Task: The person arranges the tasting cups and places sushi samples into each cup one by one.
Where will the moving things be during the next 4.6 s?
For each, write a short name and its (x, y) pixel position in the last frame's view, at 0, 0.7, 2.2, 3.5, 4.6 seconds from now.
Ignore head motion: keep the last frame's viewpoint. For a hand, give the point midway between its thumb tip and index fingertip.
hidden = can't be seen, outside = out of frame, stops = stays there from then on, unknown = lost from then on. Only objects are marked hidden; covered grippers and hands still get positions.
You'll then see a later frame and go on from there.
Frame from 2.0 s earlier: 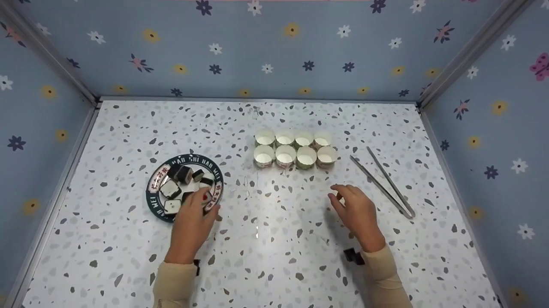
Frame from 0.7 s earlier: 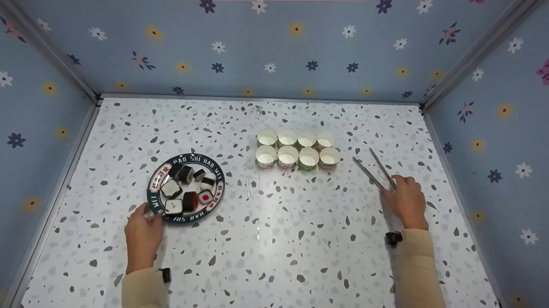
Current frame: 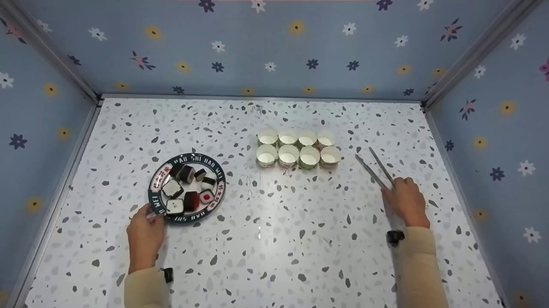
metal tongs: (388, 181) (360, 157) (245, 201) (243, 191) (290, 148)
round sushi roll with red center: (207, 198) (207, 198) (207, 198) (210, 186) (268, 135)
right hand: (383, 182) (359, 165) (253, 204) (255, 196) (297, 156)

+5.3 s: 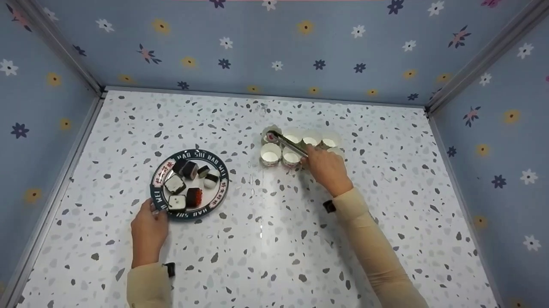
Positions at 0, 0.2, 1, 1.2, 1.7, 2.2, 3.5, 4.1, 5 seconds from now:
metal tongs: (295, 147) (295, 146) (265, 178) (253, 184) (245, 188) (245, 187) (316, 149) (317, 148) (315, 145)
white nigiri with seaweed band: (211, 180) (211, 180) (211, 180) (211, 180) (211, 180) (211, 178) (293, 132) (292, 135) (292, 138)
right hand: (300, 154) (299, 154) (268, 182) (258, 188) (249, 190) (250, 188) (322, 155) (322, 155) (317, 150)

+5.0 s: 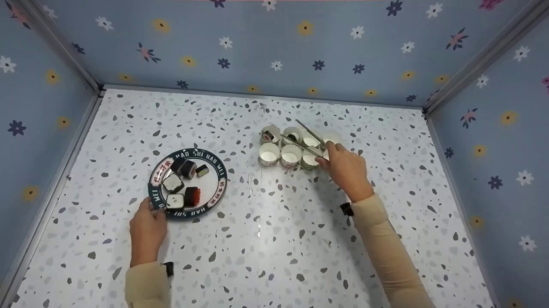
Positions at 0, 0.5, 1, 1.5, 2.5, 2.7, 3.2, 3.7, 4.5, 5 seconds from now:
metal tongs: (314, 145) (279, 164) (243, 182) (236, 182) (235, 181) (240, 180) (273, 164) (321, 151) (331, 152) (330, 151)
green-topped nigiri with seaweed band: (202, 170) (202, 170) (202, 170) (202, 170) (204, 170) (209, 168) (246, 147) (301, 133) (312, 137) (312, 137)
right hand: (315, 150) (283, 166) (246, 184) (238, 186) (236, 184) (243, 183) (277, 168) (323, 163) (333, 164) (331, 163)

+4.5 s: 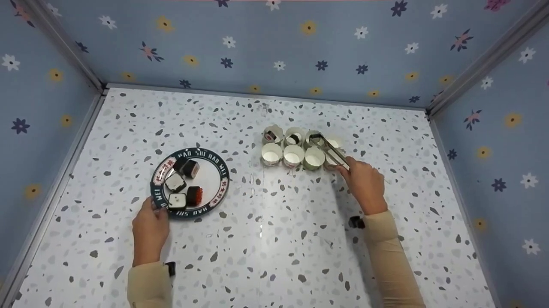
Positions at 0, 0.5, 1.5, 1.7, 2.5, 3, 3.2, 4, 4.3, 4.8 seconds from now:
metal tongs: (334, 153) (333, 152) (297, 161) (275, 168) (220, 176) (220, 177) (221, 177) (270, 160) (306, 155) (347, 152)
seaweed-wrapped sushi with pale pink topping: (190, 169) (190, 169) (190, 169) (190, 169) (190, 169) (191, 168) (192, 168) (245, 144) (282, 136) (328, 133)
right hand: (336, 165) (334, 164) (301, 165) (279, 169) (226, 178) (224, 177) (225, 178) (275, 165) (309, 164) (348, 163)

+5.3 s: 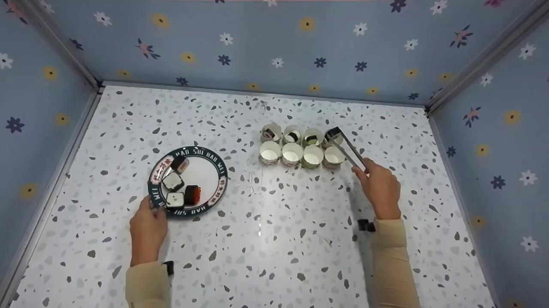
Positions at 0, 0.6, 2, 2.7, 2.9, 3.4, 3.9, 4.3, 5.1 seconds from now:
metal tongs: (351, 154) (350, 155) (258, 191) (228, 200) (226, 199) (226, 198) (250, 189) (280, 173) (294, 166)
seaweed-wrapped sushi with red roe: (192, 195) (192, 195) (192, 195) (192, 195) (192, 195) (194, 192) (217, 179) (250, 157) (271, 150)
right hand: (351, 165) (349, 166) (263, 194) (236, 203) (234, 202) (233, 200) (253, 191) (282, 176) (297, 169)

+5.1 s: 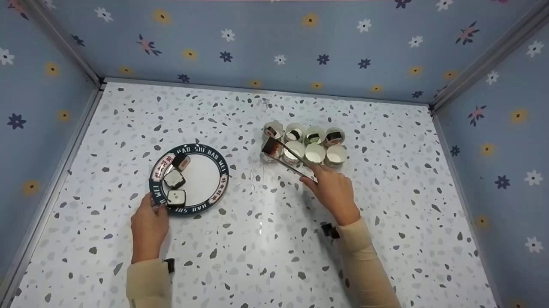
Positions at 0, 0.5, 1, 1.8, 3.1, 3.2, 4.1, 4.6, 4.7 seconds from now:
metal tongs: (295, 164) (295, 165) (290, 162) (228, 172) (207, 173) (207, 172) (207, 173) (223, 174) (230, 174)
seaweed-wrapped sushi with salmon-colored topping: (182, 162) (182, 162) (182, 162) (182, 162) (181, 161) (181, 161) (180, 162) (195, 162) (201, 161)
right hand: (298, 168) (298, 168) (293, 168) (234, 177) (213, 177) (213, 177) (214, 179) (228, 179) (234, 179)

